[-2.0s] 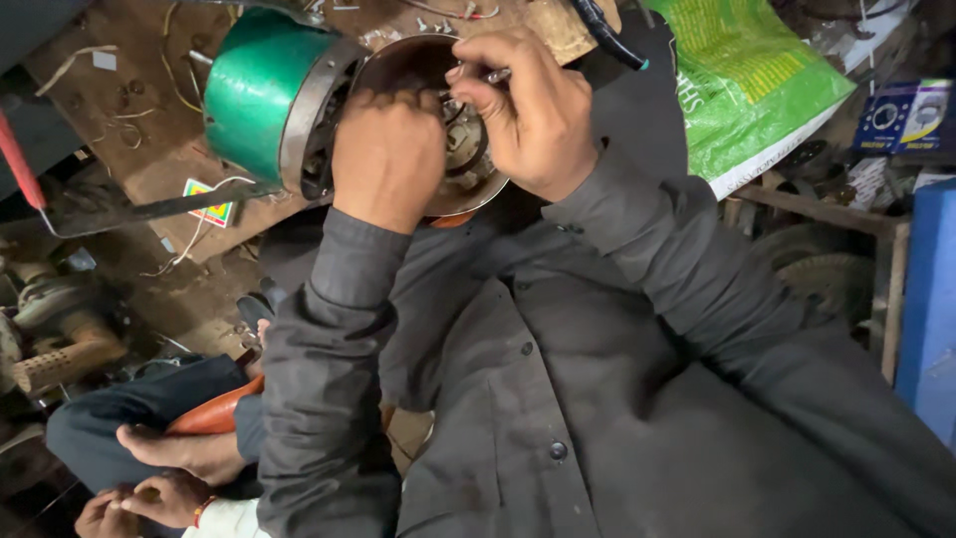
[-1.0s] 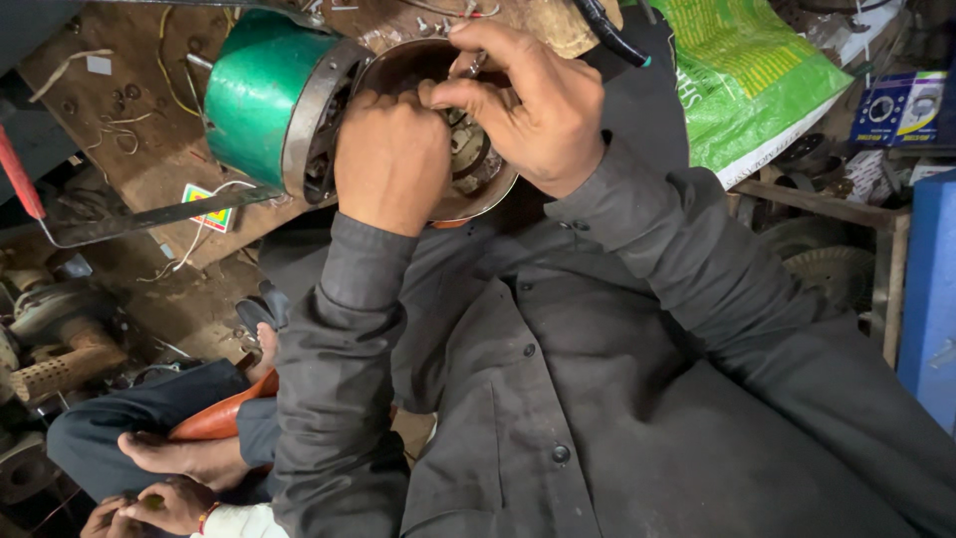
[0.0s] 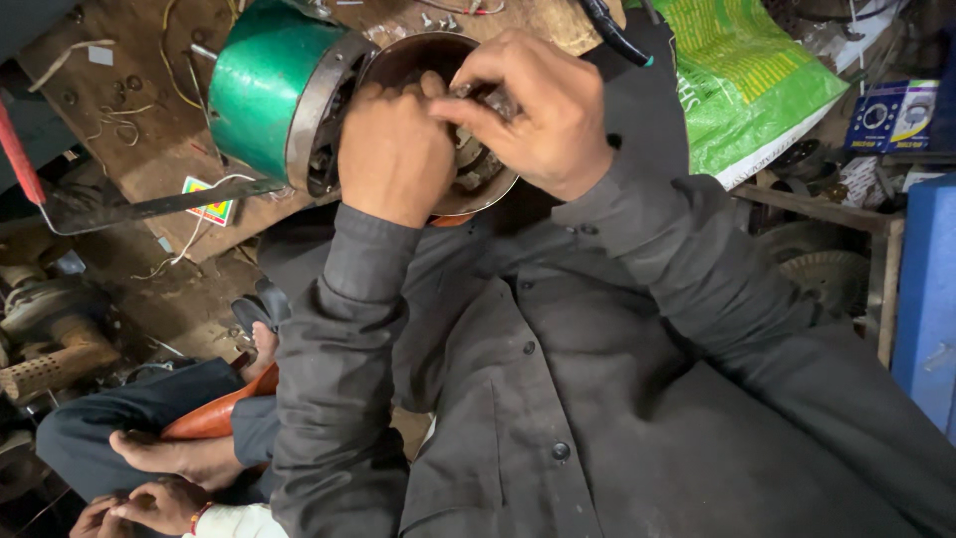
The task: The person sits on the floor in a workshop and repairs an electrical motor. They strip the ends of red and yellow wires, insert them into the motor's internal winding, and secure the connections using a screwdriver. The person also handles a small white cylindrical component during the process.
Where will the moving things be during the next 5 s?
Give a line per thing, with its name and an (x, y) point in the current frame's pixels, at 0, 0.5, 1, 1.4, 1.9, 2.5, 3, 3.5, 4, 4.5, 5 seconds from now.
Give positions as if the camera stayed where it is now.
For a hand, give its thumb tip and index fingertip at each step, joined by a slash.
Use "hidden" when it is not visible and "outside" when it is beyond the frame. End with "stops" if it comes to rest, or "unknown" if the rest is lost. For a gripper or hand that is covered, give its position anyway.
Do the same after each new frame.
round metal motor housing: (441, 126) (444, 125) (439, 124) (442, 125) (438, 128) (431, 132) (438, 130) (441, 130) (425, 128) (419, 126) (427, 126)
thin metal rod tool: (475, 91) hidden hidden hidden hidden (451, 85) (436, 77) (446, 87) (456, 97) (465, 106) (471, 122)
left hand: (433, 118)/(429, 94) (436, 115)/(429, 101) (434, 115)/(444, 57) (431, 119)/(443, 45) (424, 114)/(425, 91) (433, 104)/(415, 68) (417, 108)/(411, 64) (426, 105)/(385, 10) (413, 106)/(388, 14) (388, 97)/(366, 3) (406, 101)/(399, 8)
right hand: (435, 102)/(460, 60) (453, 101)/(462, 72) (429, 109)/(440, 72) (436, 99)/(453, 58) (439, 91)/(440, 49) (439, 92)/(444, 71) (432, 86)/(418, 34) (435, 74)/(424, 59) (422, 72)/(418, 51) (469, 107)/(466, 83) (479, 119)/(493, 116)

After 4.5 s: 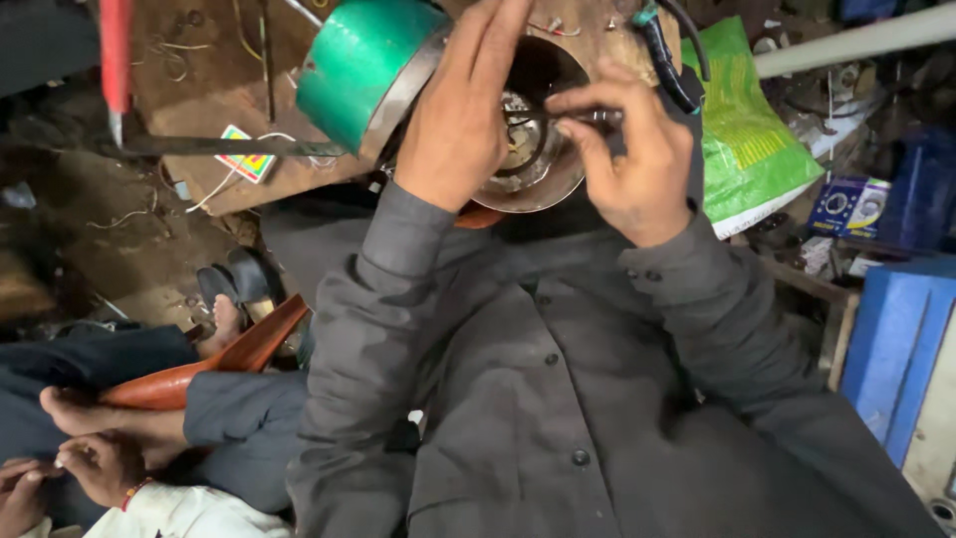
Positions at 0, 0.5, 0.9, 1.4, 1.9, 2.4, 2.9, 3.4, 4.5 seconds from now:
thin metal rod tool: (575, 115) (560, 127) (549, 133) (549, 141) (557, 145) (551, 144) (553, 147) (544, 142) (553, 141)
left hand: (486, 92)/(517, 1) (503, 99)/(537, 14) (504, 95)/(535, 13) (507, 91)/(538, 18) (503, 98)/(539, 13) (504, 98)/(543, 10) (502, 100)/(540, 12) (503, 99)/(542, 10) (445, 225)/(424, 202)
right hand: (574, 117)/(587, 95) (568, 131)/(589, 130) (558, 151)/(564, 149) (548, 158)/(559, 156) (559, 157)/(570, 157) (551, 160)/(560, 157) (552, 158)/(565, 159) (552, 161)/(558, 158) (557, 161)/(581, 162)

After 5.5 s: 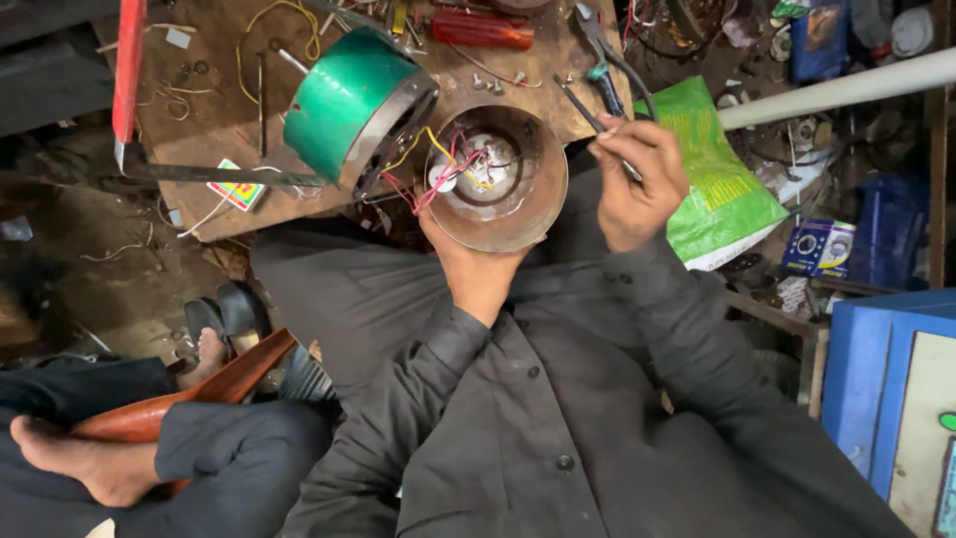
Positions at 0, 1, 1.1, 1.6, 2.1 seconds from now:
round metal motor housing: (496, 178) (500, 210) (504, 219) (501, 236) (509, 192)
thin metal rod tool: (596, 127) (519, 73) (527, 74) stops
left hand: (541, 231)/(434, 183) (530, 288)/(456, 205) (529, 298)/(467, 212) (488, 303)/(481, 232) (526, 268)/(464, 183)
right hand: (596, 141)/(607, 138) (571, 102)/(557, 84) (582, 117)/(569, 101) (582, 250)/(572, 223) (636, 216)/(633, 188)

